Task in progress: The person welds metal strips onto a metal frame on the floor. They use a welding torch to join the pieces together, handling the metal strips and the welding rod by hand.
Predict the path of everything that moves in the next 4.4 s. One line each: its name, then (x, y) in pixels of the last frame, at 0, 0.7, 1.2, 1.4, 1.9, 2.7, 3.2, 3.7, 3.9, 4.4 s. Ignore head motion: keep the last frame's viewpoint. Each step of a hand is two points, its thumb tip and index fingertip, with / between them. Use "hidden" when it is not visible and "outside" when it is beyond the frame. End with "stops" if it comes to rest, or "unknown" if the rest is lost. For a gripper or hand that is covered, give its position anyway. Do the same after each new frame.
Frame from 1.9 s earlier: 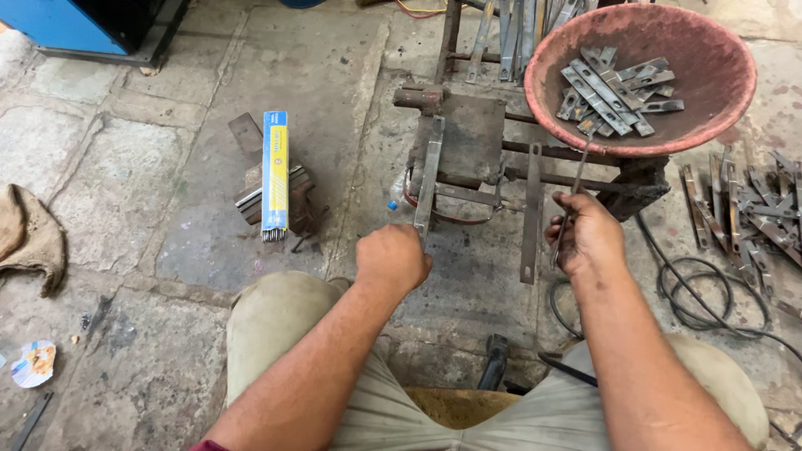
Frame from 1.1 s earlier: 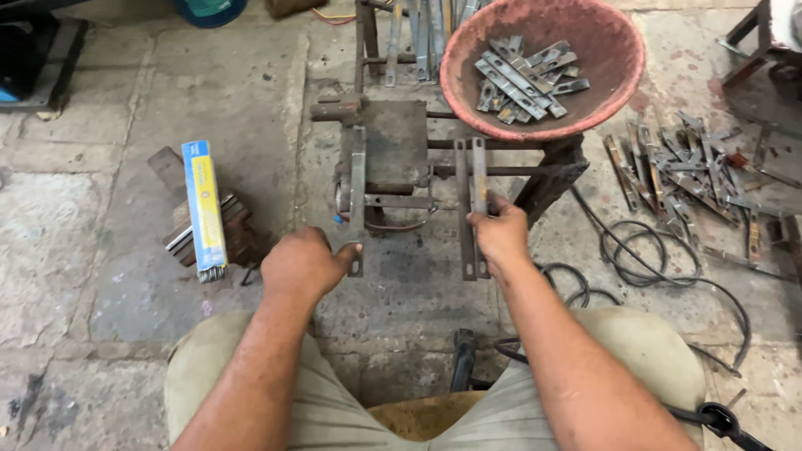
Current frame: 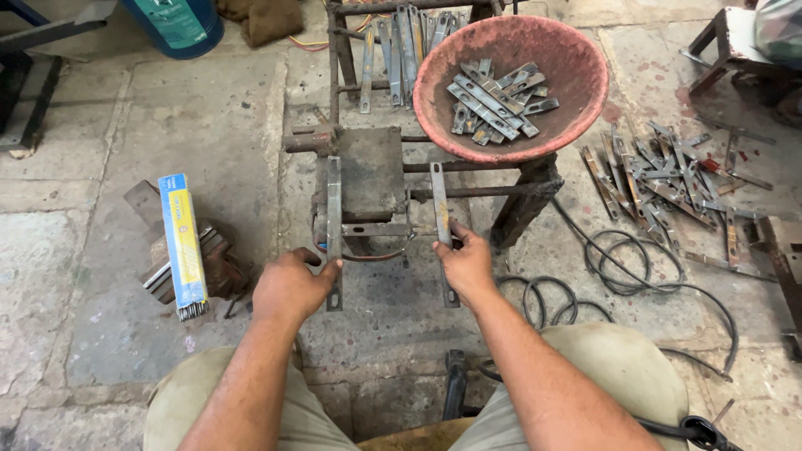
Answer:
metal crosspiece strip with holes: hidden hidden hidden hidden hidden (472, 137) (451, 240) (430, 225) (392, 234) (396, 236)
left hand: (340, 264)/(311, 260) (339, 263)/(313, 259) (346, 224)/(321, 221) (432, 185)/(413, 182) (526, 128)/(492, 121) (474, 108)/(480, 126) (455, 258)/(452, 255) (401, 251)/(399, 225) (387, 247)/(393, 225) (391, 247)/(397, 229)
right hand: (435, 244)/(447, 220) (432, 240)/(445, 215) (478, 197)/(496, 175) (490, 204)/(501, 182) (547, 196)/(553, 173) (552, 202)/(552, 181) (484, 199)/(470, 200) (464, 207)/(465, 195) (495, 194)/(500, 180) (486, 196)/(491, 182)

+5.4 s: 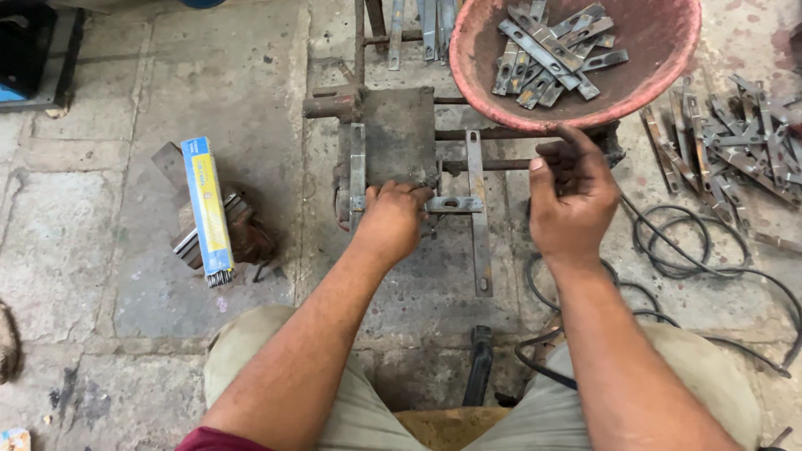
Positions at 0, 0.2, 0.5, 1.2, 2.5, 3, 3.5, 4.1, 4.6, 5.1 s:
black welding electrode holder: (765, 444) (765, 444) (765, 444) (765, 444) (765, 444) (765, 444) (765, 444) outside outside (797, 376)
left hand: (420, 217)/(429, 196) (421, 216)/(430, 197) (422, 216)/(430, 198) (362, 211)/(395, 148) (364, 208)/(399, 146) (362, 209)/(398, 147) (432, 256)/(434, 209) (425, 238)/(425, 218) (426, 239)/(425, 207) (420, 243)/(422, 209)
right hand: (538, 162)/(559, 131) (531, 164)/(559, 126) (526, 165)/(553, 126) (466, 224)/(465, 161) (465, 221)/(450, 170) (463, 221)/(450, 171) (500, 167)/(526, 116) (586, 181)/(611, 136) (771, 420)/(801, 429) (797, 323)/(801, 311)

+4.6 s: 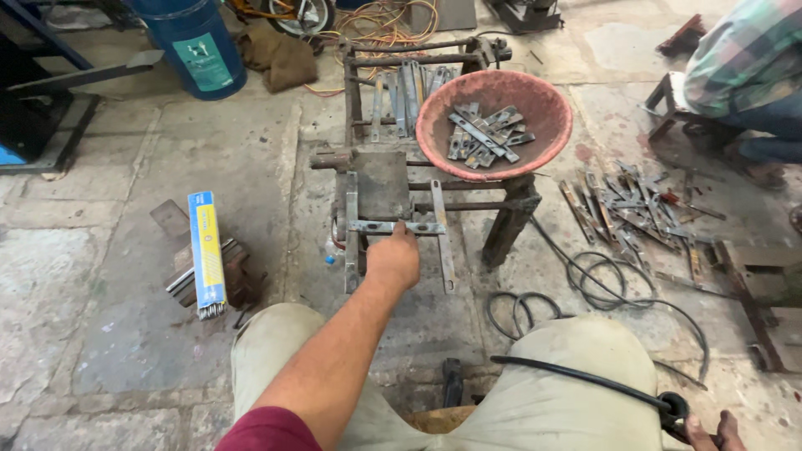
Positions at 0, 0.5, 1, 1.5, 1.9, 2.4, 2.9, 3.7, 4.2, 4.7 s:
black welding electrode holder: (683, 420) (665, 325) (496, 261) (476, 265) (476, 266) (475, 266) (472, 270) (471, 273) (494, 256) (452, 214)
left hand: (405, 260)/(404, 237) (401, 263)/(402, 238) (401, 258)/(402, 241) (400, 264)/(401, 241) (402, 263)/(402, 239) (410, 255)/(409, 239) (404, 256)/(405, 244) (406, 258)/(401, 235) (402, 264)/(400, 231) (405, 277)/(405, 237)
right hand: (680, 394)/(706, 404) (671, 307)/(674, 301) (482, 256)/(493, 245) (457, 270)/(477, 253) (456, 270)/(473, 251) (454, 275)/(462, 261) (451, 277)/(464, 267) (448, 282)/(463, 267) (484, 246)/(493, 241) (459, 229)/(457, 197)

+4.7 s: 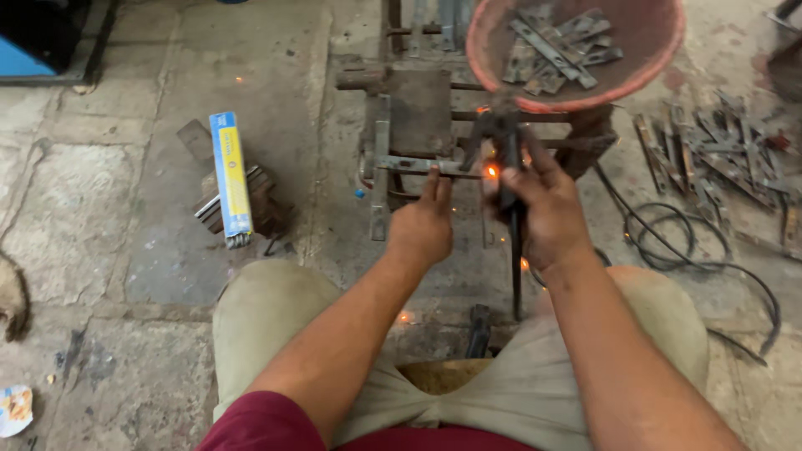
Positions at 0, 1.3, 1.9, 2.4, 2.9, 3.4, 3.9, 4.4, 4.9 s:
long slotted metal strip: (490, 185) (490, 185) (490, 185) (490, 185) (490, 185) (490, 185) (490, 185) (479, 170) (481, 139)
metal crosspiece strip with holes: (431, 165) (430, 154) (433, 154) (436, 156) (432, 156) (433, 162) (430, 166) (428, 169) (428, 138)
black welding electrode holder: (504, 157) (370, 184) (379, 187) (384, 192) (387, 195) (488, 132) (569, 148) (627, 170) (654, 168)
left hand: (437, 223)/(440, 176) (414, 200)/(431, 163) (405, 207)/(420, 179) (403, 212)/(411, 185) (411, 212)/(443, 204) (446, 222)/(449, 176) (468, 209)/(459, 183) (494, 231)/(470, 220) (499, 180)/(464, 178)
right hand: (509, 175)/(511, 132) (376, 209)/(373, 171) (381, 211)/(381, 175) (381, 212)/(381, 179) (383, 213)/(386, 180) (497, 140)/(486, 120) (598, 135)/(563, 154) (655, 152)/(620, 168) (652, 156)/(643, 165)

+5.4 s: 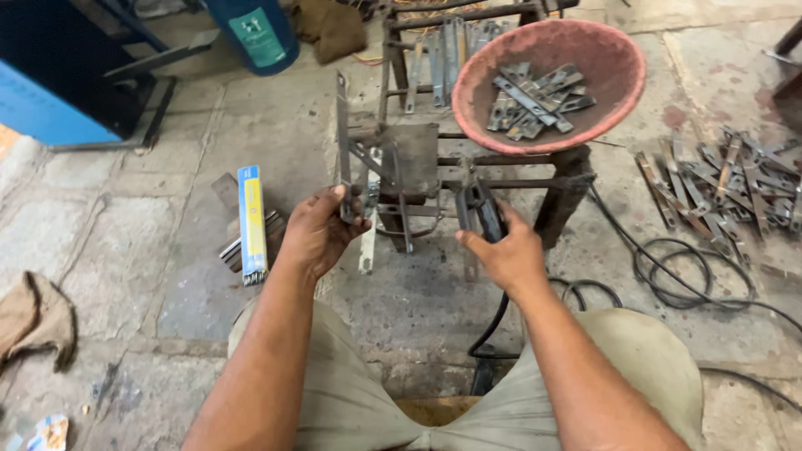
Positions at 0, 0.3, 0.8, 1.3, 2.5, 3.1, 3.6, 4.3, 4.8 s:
long slotted metal strip: (401, 200) (403, 202) hidden hidden hidden (413, 189) (406, 196) stops
long slotted metal strip: (343, 148) (348, 152) (352, 142) (356, 134) hidden (322, 216) stops
metal crosspiece strip with holes: (372, 165) (375, 170) (373, 164) hidden hidden (358, 201) (360, 195) (363, 192) (358, 189)
black welding electrode holder: (481, 210) (443, 217) (429, 221) (430, 226) (438, 231) (370, 225) (344, 227) stops
left hand: (339, 189)/(347, 196) (348, 190)/(359, 196) (359, 189)/(373, 192) (365, 193)/(372, 192) (357, 189)/(364, 194) (337, 261)/(336, 260) (336, 259)/(338, 250) (338, 258)/(335, 259) (338, 258)/(337, 250)
right hand: (461, 234)/(488, 205) (422, 250)/(457, 207) (414, 255)/(444, 212) (412, 257)/(443, 210) (413, 251)/(438, 212) (358, 246)/(379, 212) (333, 252)/(359, 214) (328, 255)/(355, 216) (325, 255)/(353, 212)

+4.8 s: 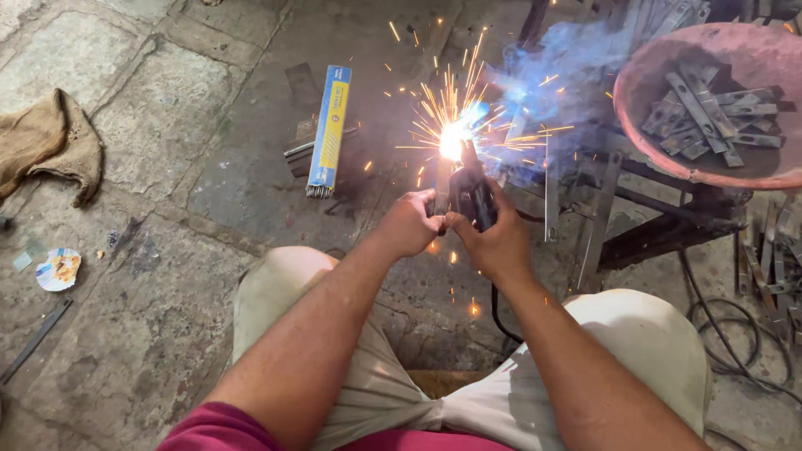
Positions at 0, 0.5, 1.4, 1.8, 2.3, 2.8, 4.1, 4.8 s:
long slotted metal strip: (550, 178) (553, 178) (611, 204) (637, 216) outside outside outside hidden
long slotted metal strip: (444, 163) (446, 165) (465, 158) (525, 129) outside outside outside hidden
metal crosspiece strip with holes: (504, 154) (506, 159) (556, 162) (580, 164) outside outside outside hidden
black welding electrode holder: (474, 192) (474, 196) (642, 191) outside outside outside (680, 309) (749, 298)
left hand: (450, 221)/(447, 210) (448, 219)/(440, 190) (433, 200)/(418, 214) (426, 159)/(425, 164) (723, 266)/(717, 270) outside (409, 224)/(415, 215) (414, 184)/(417, 182)
right hand: (448, 216)/(489, 178) (450, 223)/(488, 186) (626, 201)/(638, 183) outside outside outside (662, 324)/(715, 301) (690, 316)/(707, 314)

